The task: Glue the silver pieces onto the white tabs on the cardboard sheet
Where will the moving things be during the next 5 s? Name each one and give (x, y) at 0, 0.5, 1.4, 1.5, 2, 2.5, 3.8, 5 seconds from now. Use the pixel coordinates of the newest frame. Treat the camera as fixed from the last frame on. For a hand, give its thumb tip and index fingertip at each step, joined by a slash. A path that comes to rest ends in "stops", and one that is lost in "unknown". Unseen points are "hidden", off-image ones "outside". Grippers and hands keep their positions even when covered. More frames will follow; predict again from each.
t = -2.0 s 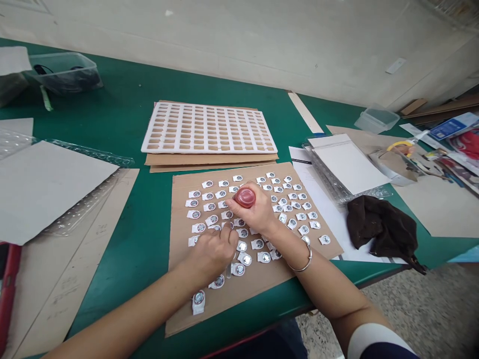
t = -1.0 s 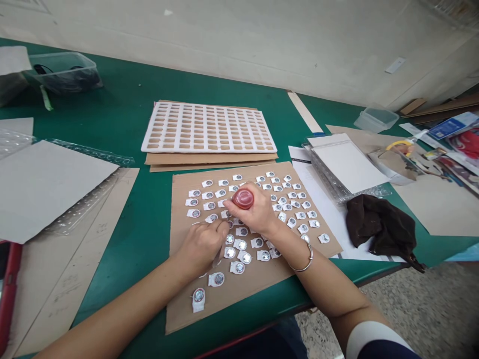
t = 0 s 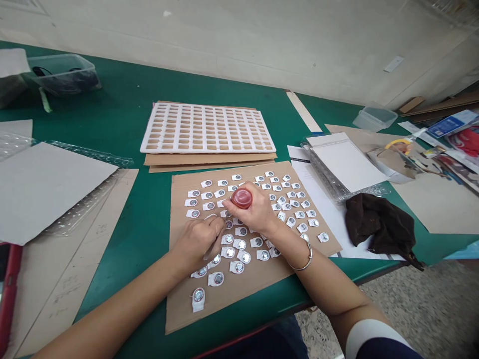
red glue bottle: (241, 199) (240, 201) (254, 201) (253, 201) (252, 201) (252, 202) (252, 202) (346, 208)
metal tweezers: (213, 243) (212, 243) (207, 224) (207, 224) (206, 225) (206, 225) (207, 223) (147, 242)
cardboard sheet with white tabs: (246, 233) (246, 233) (246, 233) (246, 233) (246, 233) (246, 233) (246, 233) (258, 230)
left hand: (204, 234)/(210, 235) (206, 232)/(211, 235) (205, 225)/(205, 228) (205, 225)/(206, 229) (206, 224)/(206, 227) (206, 224)/(205, 228) (206, 224)/(205, 227) (167, 239)/(156, 234)
right hand: (211, 205)/(221, 199) (209, 207)/(221, 201) (228, 203)/(236, 200) (226, 203)/(235, 200) (224, 204)/(234, 200) (225, 203)/(233, 200) (225, 204)/(233, 201) (340, 195)/(328, 199)

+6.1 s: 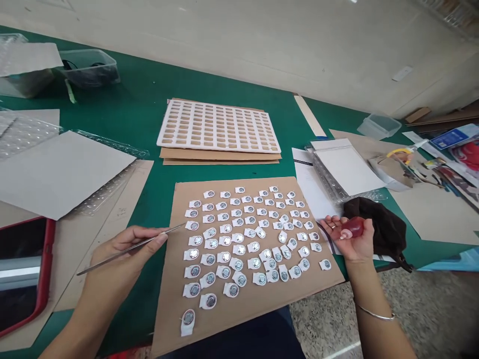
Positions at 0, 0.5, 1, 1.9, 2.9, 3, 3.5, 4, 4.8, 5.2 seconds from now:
red glue bottle: (350, 229) (359, 224) (366, 231) (354, 226) (274, 180) (264, 174) (232, 183) (232, 189) (228, 197) (228, 198)
metal tweezers: (131, 249) (134, 256) (144, 200) (139, 185) (216, 235) (223, 245) (222, 253) (222, 254) (226, 255) (226, 256)
left hand: (154, 240)/(148, 235) (162, 240)/(153, 232) (158, 187)/(150, 186) (133, 183)/(138, 187) (209, 230)/(219, 223) (208, 232)/(218, 229) (206, 240)/(213, 240) (206, 242)/(214, 240) (209, 246)/(215, 242) (208, 247)/(214, 242)
right hand: (357, 222)/(335, 226) (363, 219)/(340, 221) (364, 220)/(345, 222) (363, 222)/(338, 218) unknown

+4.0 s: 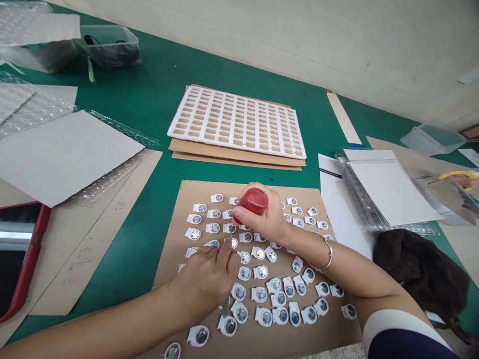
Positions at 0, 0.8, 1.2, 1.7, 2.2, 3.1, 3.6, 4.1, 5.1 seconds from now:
red glue bottle: (251, 203) (244, 214) (244, 214) (245, 214) (246, 212) (248, 212) (250, 211) (251, 213) (264, 189)
metal tweezers: (228, 284) (232, 284) (232, 285) (231, 285) (232, 283) (231, 286) (229, 283) (225, 281) (210, 256)
left hand: (210, 264)/(219, 261) (212, 267)/(220, 262) (211, 267)/(219, 261) (211, 267)/(219, 262) (212, 266)/(220, 265) (214, 264)/(221, 263) (210, 263)/(220, 265) (210, 263)/(220, 260) (210, 248)/(210, 255)
right hand: (218, 214)/(227, 206) (210, 231)/(219, 216) (211, 230)/(218, 218) (211, 229)/(219, 216) (212, 228)/(221, 217) (213, 226)/(223, 213) (215, 225)/(226, 212) (216, 229)/(227, 216) (239, 184)/(239, 184)

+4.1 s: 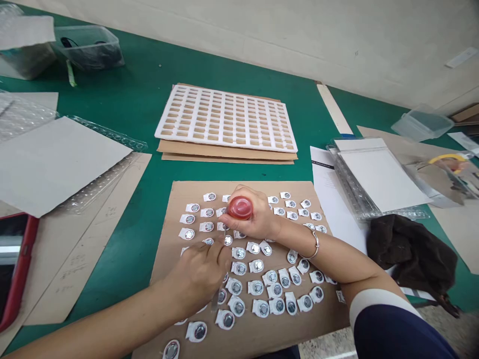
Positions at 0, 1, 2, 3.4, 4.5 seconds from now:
red glue bottle: (239, 208) (250, 184) (251, 227) (252, 225) (255, 220)
metal tweezers: (218, 277) (202, 254) (198, 238) stops
left hand: (202, 260)/(213, 257) (202, 246)/(202, 253) (199, 238)/(199, 244) stops
right hand: (205, 227)/(216, 213) (224, 181)/(226, 181) (221, 242)/(224, 222) (221, 240)/(225, 224) (226, 232)/(228, 218)

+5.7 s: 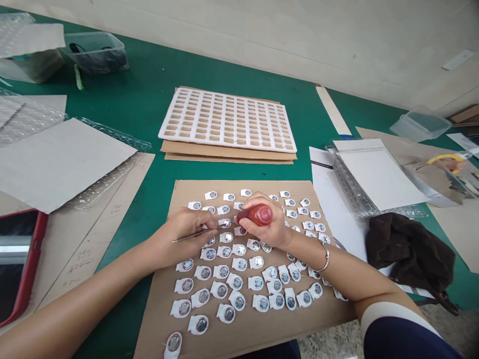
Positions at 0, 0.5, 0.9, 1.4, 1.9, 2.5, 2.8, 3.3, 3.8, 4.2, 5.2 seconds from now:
red glue bottle: (255, 215) (255, 216) (272, 186) (262, 169) (243, 176) (233, 189) (231, 192) (231, 192) (232, 191) (233, 190) (249, 163)
metal tweezers: (197, 233) (197, 233) (198, 231) (202, 238) (210, 245) (219, 247) (222, 251) (220, 250) (217, 249) (214, 241) (207, 211)
left hand: (201, 234)/(201, 239) (201, 235)/(201, 240) (202, 233)/(199, 237) (200, 230)/(204, 229) (200, 237)/(207, 237) (195, 244)/(209, 240) (198, 245)/(209, 242) (197, 243)/(208, 242) (196, 241)/(209, 240) (199, 240)/(210, 238) (203, 217)/(202, 223)
right hand: (227, 226)/(229, 212) (226, 226)/(230, 213) (256, 178)/(248, 184) (247, 160)/(241, 169) (214, 180)/(222, 176) (200, 205)/(211, 194) (198, 209)/(209, 197) (198, 209)/(208, 197) (202, 204)/(210, 195) (202, 203)/(212, 194) (216, 168)/(225, 161)

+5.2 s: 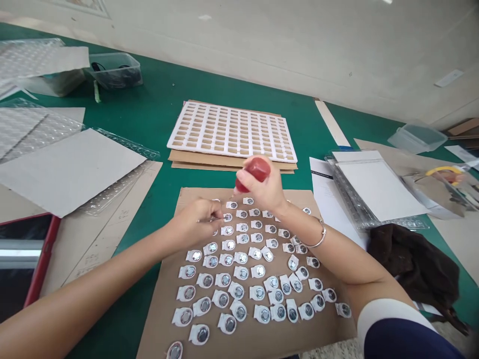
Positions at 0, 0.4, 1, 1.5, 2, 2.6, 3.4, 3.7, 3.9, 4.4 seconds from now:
red glue bottle: (252, 175) (267, 193) (246, 215) (244, 216) (246, 215) (248, 213) (251, 212) stops
metal tweezers: (212, 218) (219, 203) (214, 194) (212, 192) (212, 193) stops
left hand: (208, 224)/(207, 231) (211, 216)/(209, 218) (210, 215)/(208, 214) stops
right hand: (222, 179)/(229, 172) (240, 196)/(246, 185) (221, 227)/(225, 212) (218, 230)/(222, 212) (219, 228)/(223, 213) (220, 225)/(225, 212) (221, 222)/(227, 210) (222, 221)/(229, 210) (223, 219)/(229, 209) (224, 217)/(229, 208)

